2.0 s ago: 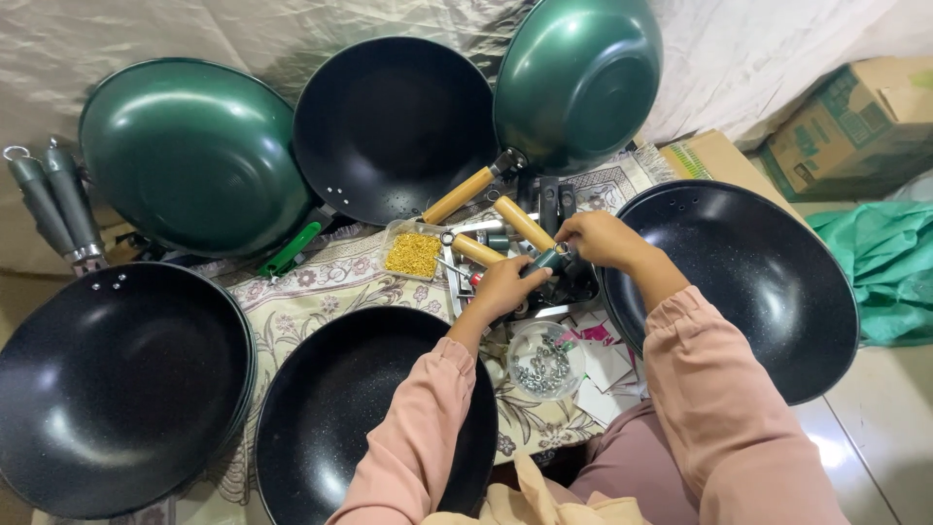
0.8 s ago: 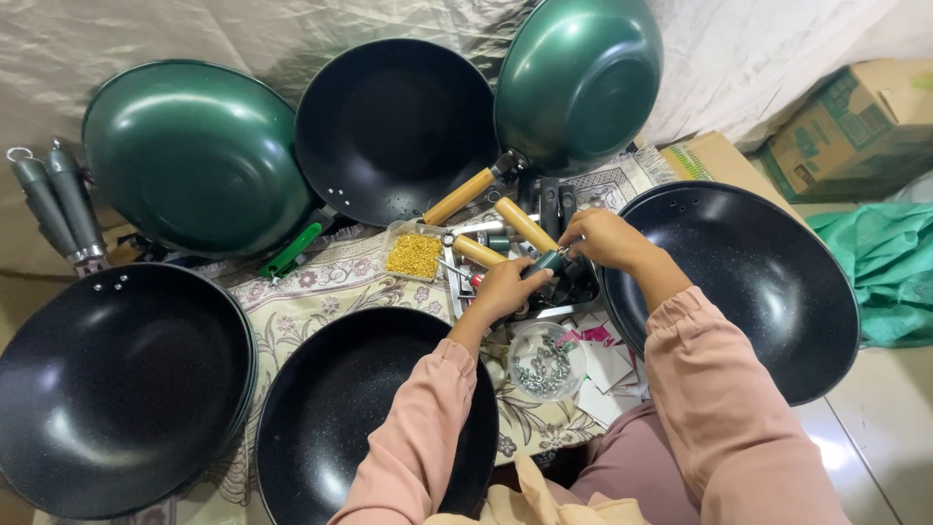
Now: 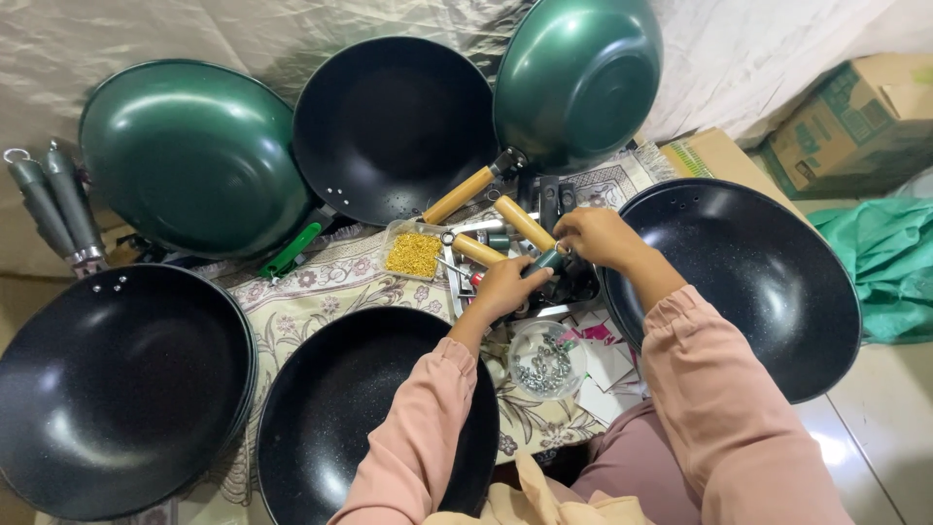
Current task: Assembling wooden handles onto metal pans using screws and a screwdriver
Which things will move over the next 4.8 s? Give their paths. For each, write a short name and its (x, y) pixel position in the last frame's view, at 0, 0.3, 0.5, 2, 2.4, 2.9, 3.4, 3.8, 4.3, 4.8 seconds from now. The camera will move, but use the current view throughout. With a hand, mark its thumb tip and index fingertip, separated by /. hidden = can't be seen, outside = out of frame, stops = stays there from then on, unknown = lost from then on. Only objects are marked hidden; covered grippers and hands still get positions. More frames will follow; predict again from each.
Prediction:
left hand: (551, 275)/(539, 272) (552, 276)/(539, 274) (551, 275)/(538, 273) (545, 293)/(532, 271) (546, 296)/(535, 273) (545, 294)/(537, 277) (544, 291)/(535, 280) (540, 292)/(530, 274) (526, 317)/(517, 294) (526, 317)/(516, 296)
right hand: (562, 245)/(564, 239) (569, 262)/(565, 244) (571, 258)/(565, 245) (564, 252)/(558, 244) (569, 245)/(558, 246) (566, 255)/(556, 248) (558, 246)/(555, 245) stops

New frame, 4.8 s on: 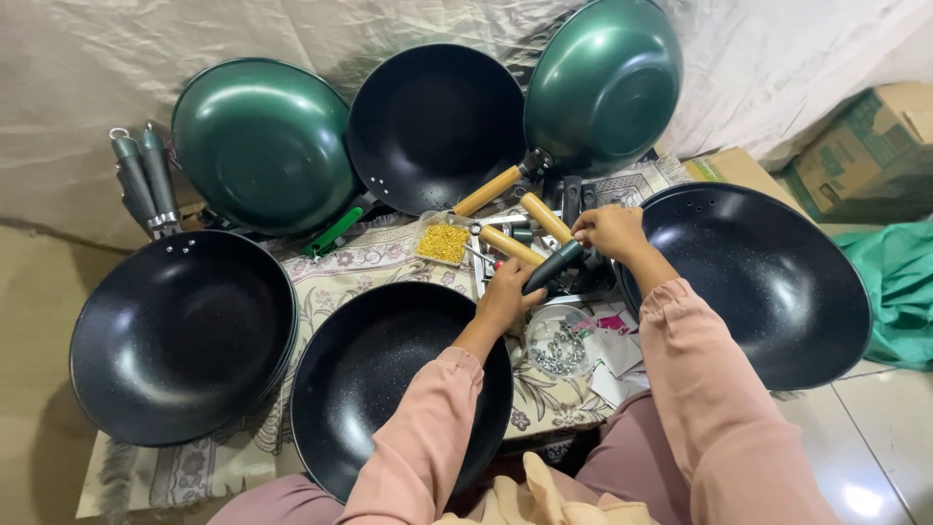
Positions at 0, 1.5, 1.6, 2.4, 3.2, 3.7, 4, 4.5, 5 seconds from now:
small gold chain: hidden hidden hidden (436, 232) (437, 225) (437, 228) (438, 227) (436, 224) (462, 237)
left hand: (544, 297)/(536, 277) (432, 251)/(431, 243) (433, 251)/(432, 243) (432, 241)/(433, 239) (431, 232)/(432, 237) (425, 229)/(430, 231) (424, 228)/(432, 230) (430, 226)/(431, 225) (459, 235)/(458, 235)
right hand: (576, 235)/(577, 236) (444, 247)/(447, 248) (445, 247)/(447, 249) (438, 226)/(443, 226) (445, 221)/(447, 224) (444, 224)/(446, 227) (443, 226)/(449, 227) (444, 232)/(443, 228) (469, 247)/(465, 245)

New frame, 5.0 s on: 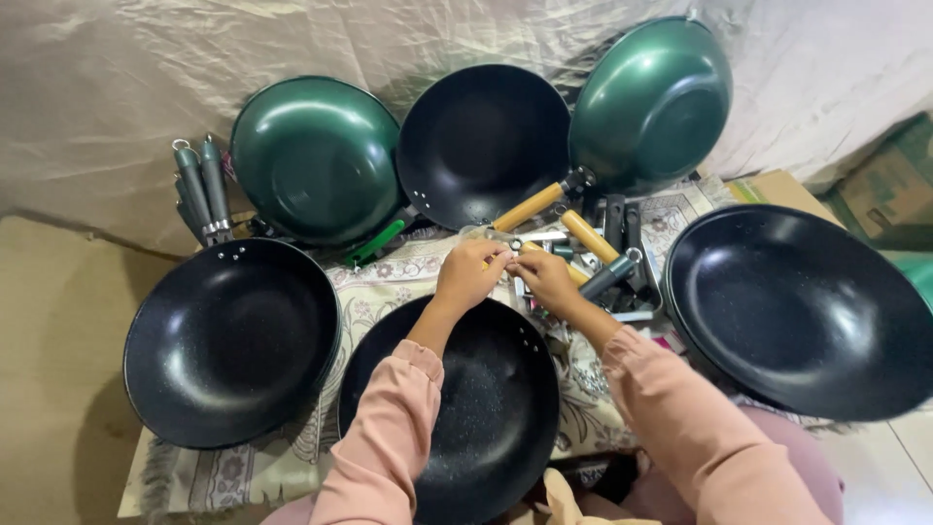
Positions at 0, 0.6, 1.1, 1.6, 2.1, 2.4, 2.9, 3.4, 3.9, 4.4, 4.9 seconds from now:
small gold chain: (509, 260) (532, 308) (536, 308) (563, 303) (562, 298) (560, 294) (557, 298) (554, 296) (545, 286) (537, 279) hidden
left hand: (508, 257)/(506, 257) (523, 303)/(520, 306) (524, 312)/(526, 309) (540, 320)/(543, 314) (552, 299)/(556, 288) (553, 301)/(556, 286) (555, 307)/(560, 287) (554, 296)/(547, 293) (526, 268)/(523, 267) (537, 284)/(534, 281) (536, 298)/(533, 300)
right hand: (513, 270)/(509, 268) (546, 309)/(538, 308) (557, 301)/(554, 302) (580, 286)/(582, 284) (562, 303)/(567, 284) (560, 300)/(559, 265) (561, 302)/(556, 257) (560, 302)/(556, 255) (568, 290)/(565, 257) (543, 290)/(537, 272) (548, 300)/(544, 303)

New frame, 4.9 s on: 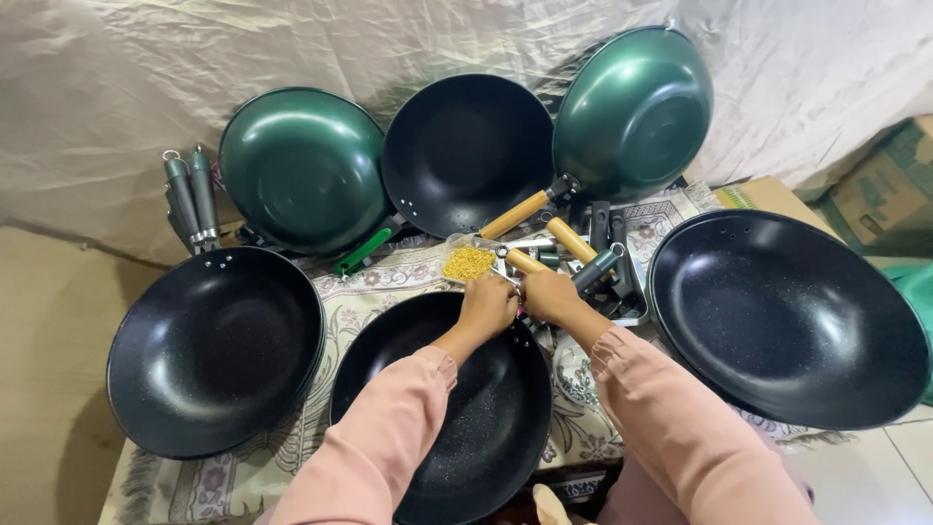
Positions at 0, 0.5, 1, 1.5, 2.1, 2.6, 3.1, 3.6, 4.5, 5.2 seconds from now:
small gold chain: hidden hidden hidden hidden (526, 261) (516, 273) (498, 310) (506, 324) stops
small pink and white tag: hidden hidden hidden hidden (513, 277) (509, 296) (498, 317) stops
left hand: (515, 297)/(513, 299) (518, 304)/(518, 294) (518, 296)/(519, 282) (526, 282)/(522, 278) (502, 270)/(510, 267) (496, 294)/(498, 279) (483, 313)/(489, 302) (503, 324)/(501, 306) (497, 324)/(492, 300) (497, 322)/(495, 301)
right hand: (528, 299)/(525, 302) (546, 281)/(551, 284) (547, 278)/(548, 284) (546, 281)/(546, 284) (544, 264)/(541, 258) (523, 266)/(523, 256) (504, 312)/(502, 303) (507, 329)/(507, 319) (510, 319)/(507, 314) (508, 323)/(508, 322)

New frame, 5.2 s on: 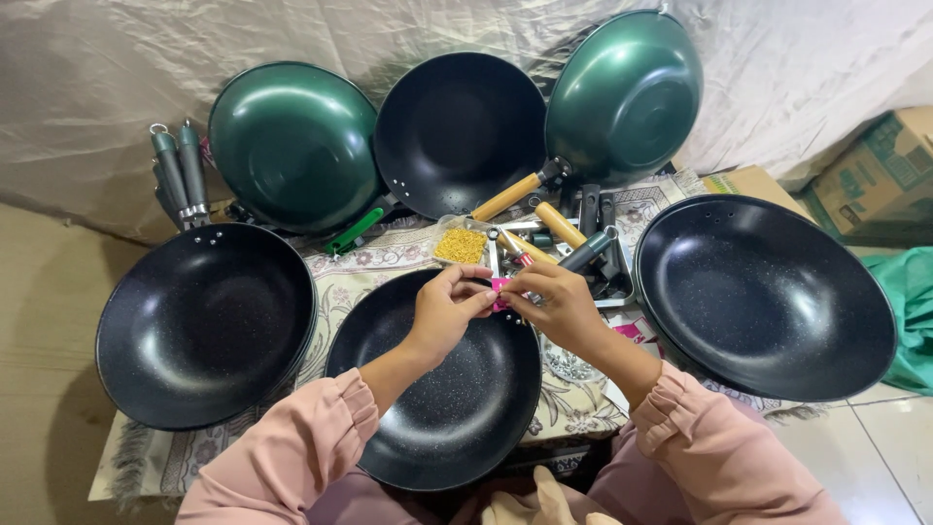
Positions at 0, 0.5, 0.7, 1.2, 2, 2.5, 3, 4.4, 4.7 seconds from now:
small pink and white tag: (500, 293) (499, 294) (500, 294) (504, 290) (502, 288) (504, 296) (500, 295) (476, 298) (478, 308)
left hand: (495, 293)/(492, 274) (489, 289)/(490, 275) (487, 291)/(490, 275) (494, 296)/(489, 278) (495, 296)/(485, 280) (500, 300)/(487, 283) (495, 297)/(487, 283) (470, 287)/(468, 274) (472, 286)/(469, 276)

